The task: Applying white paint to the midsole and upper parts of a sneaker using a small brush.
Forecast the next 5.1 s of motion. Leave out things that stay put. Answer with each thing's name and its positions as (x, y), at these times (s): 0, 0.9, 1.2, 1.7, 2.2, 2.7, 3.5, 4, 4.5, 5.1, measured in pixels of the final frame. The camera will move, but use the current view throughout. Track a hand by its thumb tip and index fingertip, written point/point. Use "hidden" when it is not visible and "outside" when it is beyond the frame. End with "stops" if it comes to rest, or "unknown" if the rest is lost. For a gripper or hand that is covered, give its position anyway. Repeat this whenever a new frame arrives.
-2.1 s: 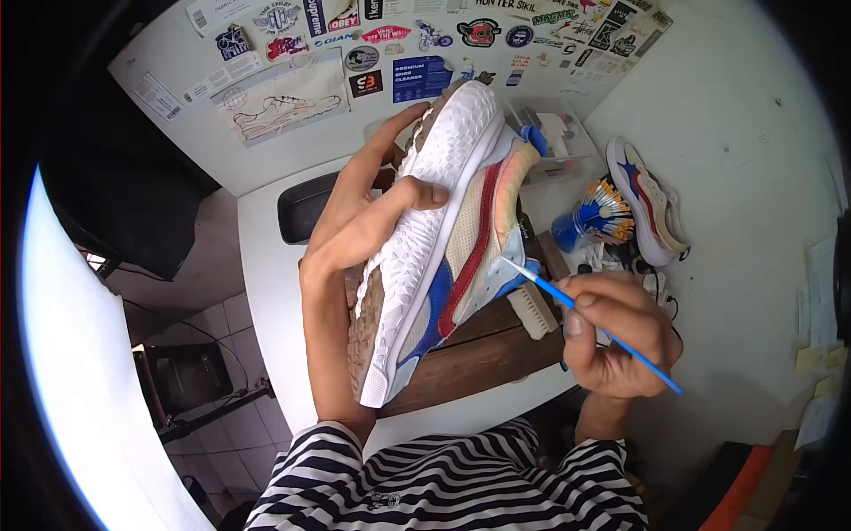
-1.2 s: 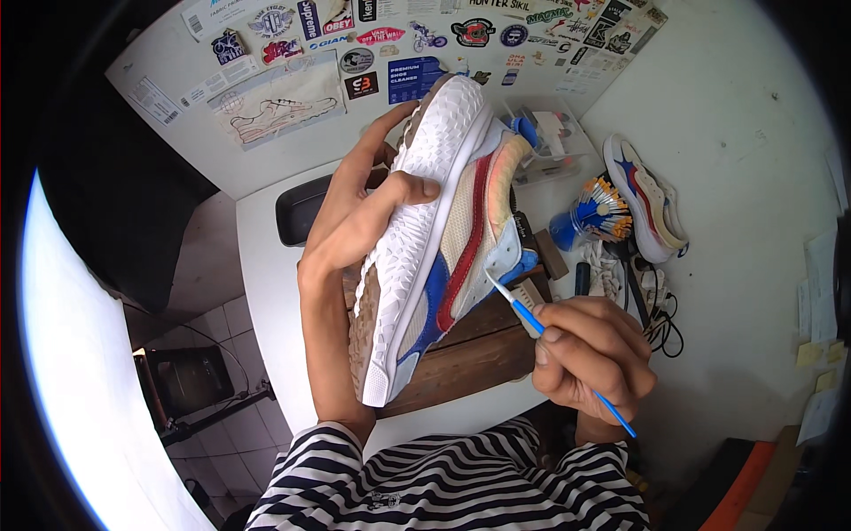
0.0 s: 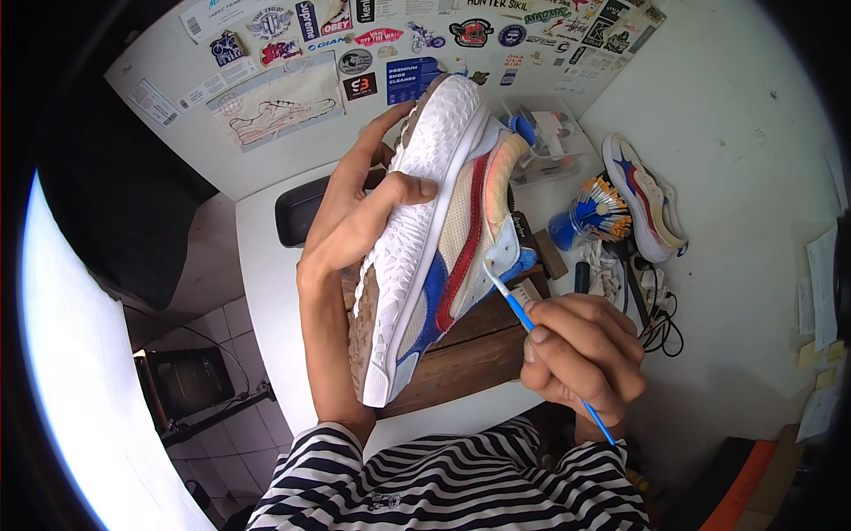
multicolored sneaker with white sole: (440, 235) (406, 225) (392, 221) (400, 221) (401, 223) (402, 222) (433, 239) stops
small blue paintbrush: (551, 352) (613, 236) (545, 204) (548, 208) (550, 225) (560, 228) (595, 299) (590, 304) (579, 331) (570, 343)
left hand: (420, 188)/(410, 110) (382, 177)/(365, 104) (367, 175)/(345, 106) (377, 176)/(353, 103) (377, 175)/(353, 104) (381, 176)/(358, 104) (413, 195)/(408, 112) (423, 199)/(413, 116) (425, 193)/(414, 113) (418, 186)/(407, 111)
right hand: (531, 329)/(540, 329) (599, 228)/(609, 219) (531, 204)/(537, 201) (535, 211)/(543, 206) (535, 227)/(540, 218) (543, 228)/(548, 219) (580, 289)/(597, 274) (578, 288)/(589, 279) (562, 312)/(581, 302) (542, 325)/(559, 321)

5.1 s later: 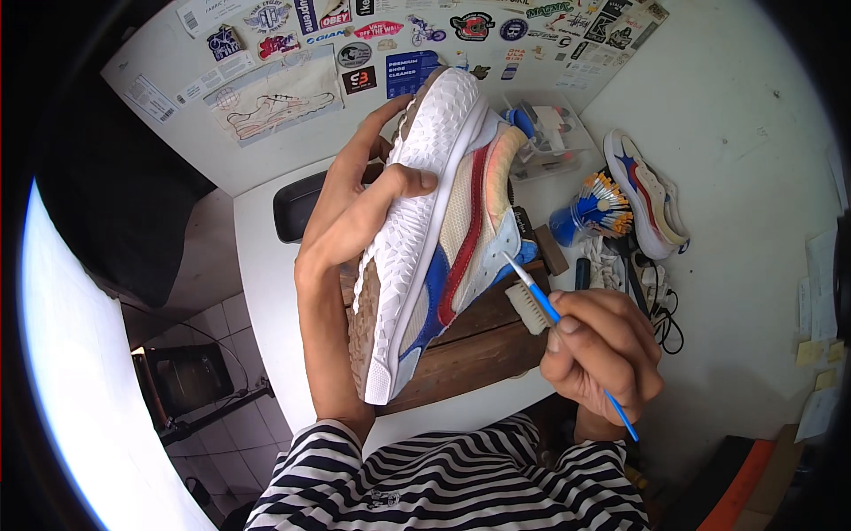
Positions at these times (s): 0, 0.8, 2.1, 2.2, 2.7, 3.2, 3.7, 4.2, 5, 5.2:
multicolored sneaker with white sole: (439, 231) (436, 231) (400, 217) (402, 217) (403, 216) (411, 218) (424, 220) stops
small blue paintbrush: (573, 341) (555, 354) (555, 198) (559, 200) (559, 224) (616, 251) (556, 318) (545, 320) (531, 336) (535, 331)
left hand: (420, 181)/(408, 106) (418, 182)/(404, 106) (376, 168)/(351, 100) (377, 168)/(352, 100) (381, 168)/(354, 99) (385, 167)/(368, 100) (401, 169)/(384, 97) stops
right hand: (545, 323)/(562, 319) (537, 329)/(545, 329) (540, 201)/(545, 199) (543, 201)/(551, 198) (544, 225)/(546, 217) (605, 248)/(620, 235) (530, 294)/(551, 291) (525, 293)/(540, 286) (515, 307)/(522, 305) (515, 305)/(529, 300)

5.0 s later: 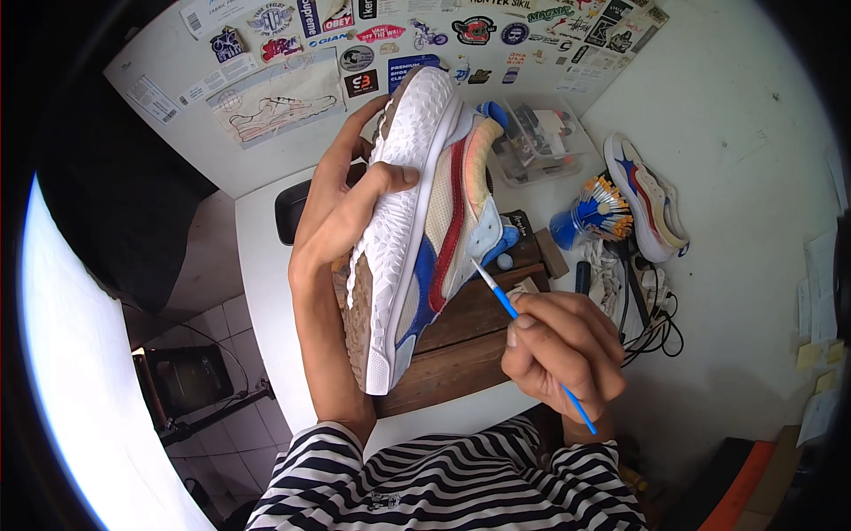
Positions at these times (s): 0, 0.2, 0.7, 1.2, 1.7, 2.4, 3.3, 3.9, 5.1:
multicolored sneaker with white sole: (424, 226) (424, 226) (425, 228) (423, 227) (422, 228) (422, 227) (413, 214) (394, 198) (411, 202)
small blue paintbrush: (536, 341) (540, 336) (572, 314) (584, 292) (594, 282) (575, 309) (612, 303) (534, 208) (603, 251)
right hand: (519, 313)/(527, 311) (519, 311)/(534, 306) (549, 288)/(571, 279) (559, 278)/(581, 268) (574, 268)/(593, 256) (553, 288)/(579, 282) (601, 300)/(625, 295) (518, 215)/(524, 210) (577, 245)/(586, 236)

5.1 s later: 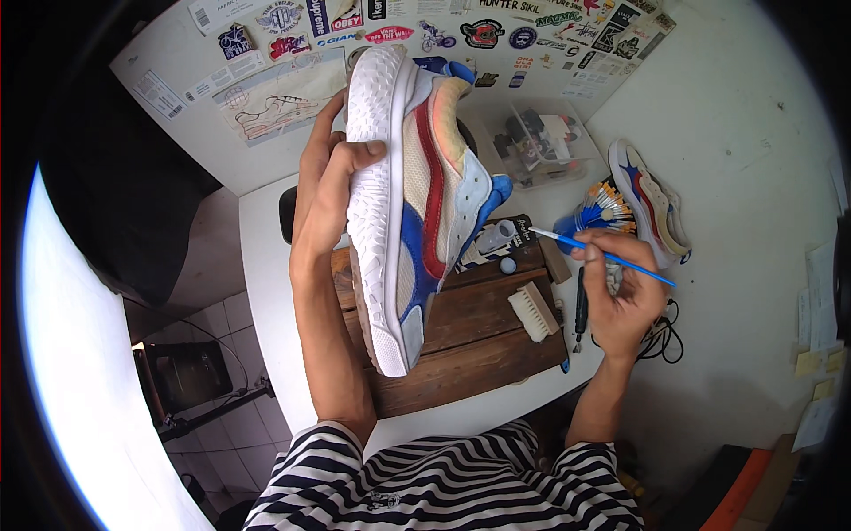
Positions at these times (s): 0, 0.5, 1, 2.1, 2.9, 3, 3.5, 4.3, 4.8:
multicolored sneaker with white sole: (411, 203) (443, 216) (438, 217) (436, 218) (436, 216) (435, 218) (434, 216) (439, 217) (434, 212)
small blue paintbrush: (602, 255) (588, 331) (574, 329) (566, 335) (575, 336) (568, 336) (573, 334) (564, 354) (573, 332)
left hand: (367, 149)/(348, 100) (406, 166)/(391, 103) (400, 164)/(387, 100) (397, 165)/(385, 102) (397, 165)/(385, 103) (397, 165)/(385, 104) (396, 161)/(381, 99) (400, 169)/(389, 99) (398, 167)/(383, 91)
right hand: (577, 249)/(586, 240) (569, 311)/(600, 306) (550, 307)/(576, 303) (545, 322)/(572, 311) (553, 318)/(581, 310) (552, 316)/(580, 308) (556, 311)/(583, 308) (536, 332)/(558, 331) (548, 319)/(580, 305)

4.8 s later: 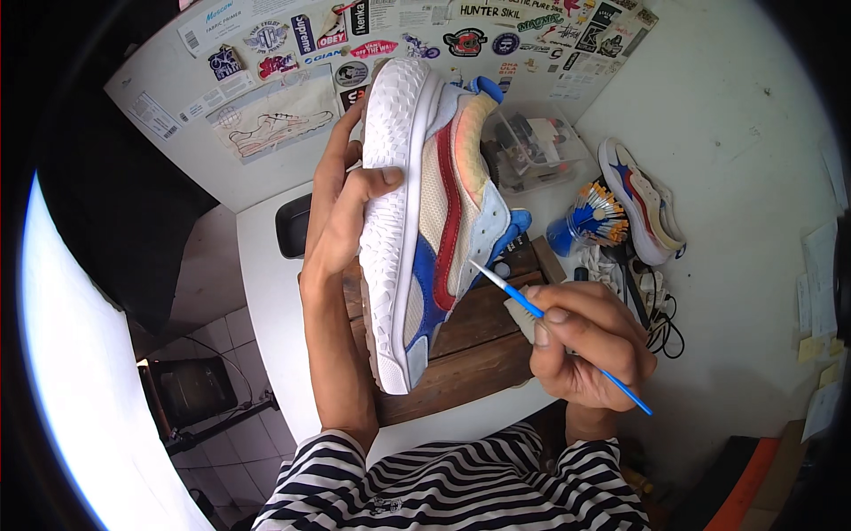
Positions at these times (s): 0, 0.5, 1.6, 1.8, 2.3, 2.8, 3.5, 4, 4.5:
multicolored sneaker with white sole: (425, 220) (355, 166) (352, 166) (357, 173) (350, 175) (348, 175) (349, 175) (391, 185) (406, 186)
small blue paintbrush: (561, 332) (605, 249) (521, 220) (538, 225) (546, 233) (558, 239) (568, 242) (587, 341) (571, 329)
left hand: (388, 179)/(372, 104) (290, 178)/(288, 126) (277, 187)/(288, 142) (277, 176)/(291, 142) (270, 176)/(293, 140) (271, 170)/(291, 144) (270, 173)/(292, 140) (300, 166)/(329, 138) (308, 174)/(340, 167)
right hand: (536, 320)/(567, 305) (609, 246)/(606, 233) (511, 232)/(513, 226) (524, 232)/(527, 224) (537, 238)/(538, 225) (550, 242)/(551, 229) (561, 241)/(563, 237) (579, 356)/(607, 347) (560, 330)/(580, 320)

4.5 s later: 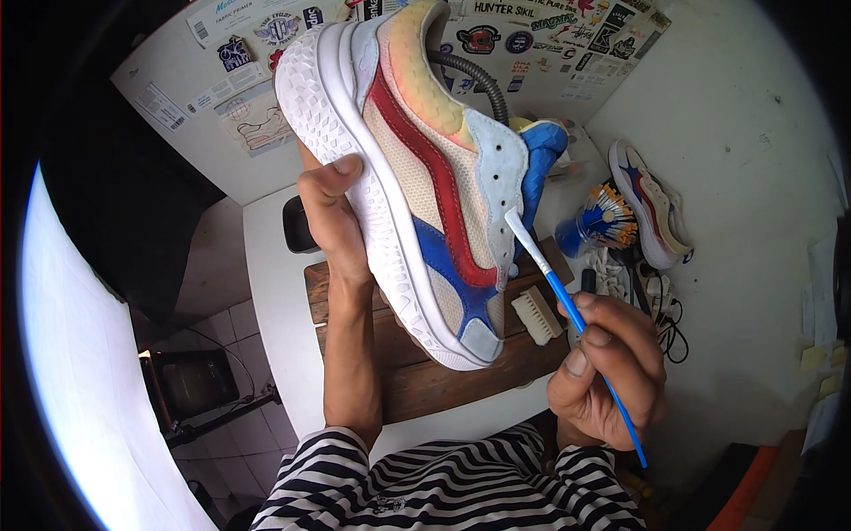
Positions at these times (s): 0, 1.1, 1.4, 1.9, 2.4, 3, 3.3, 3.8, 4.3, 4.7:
left hand: (319, 168)/(352, 161) (322, 157)/(352, 129) (331, 165)/(366, 144) (321, 159)/(358, 132) (320, 158)/(356, 140) (318, 160)/(337, 127) (368, 180)/(318, 102) (374, 181)/(321, 104) (369, 183)/(319, 110) (363, 181)/(321, 114)
right hand: (572, 333)/(593, 323) (575, 329)/(589, 326) (579, 330)/(593, 324) (577, 328)/(592, 317) (577, 330)/(591, 324) (573, 330)/(587, 322) (571, 329)/(586, 317) (579, 327)/(596, 320) (584, 328)/(602, 318) (589, 320)/(606, 314)

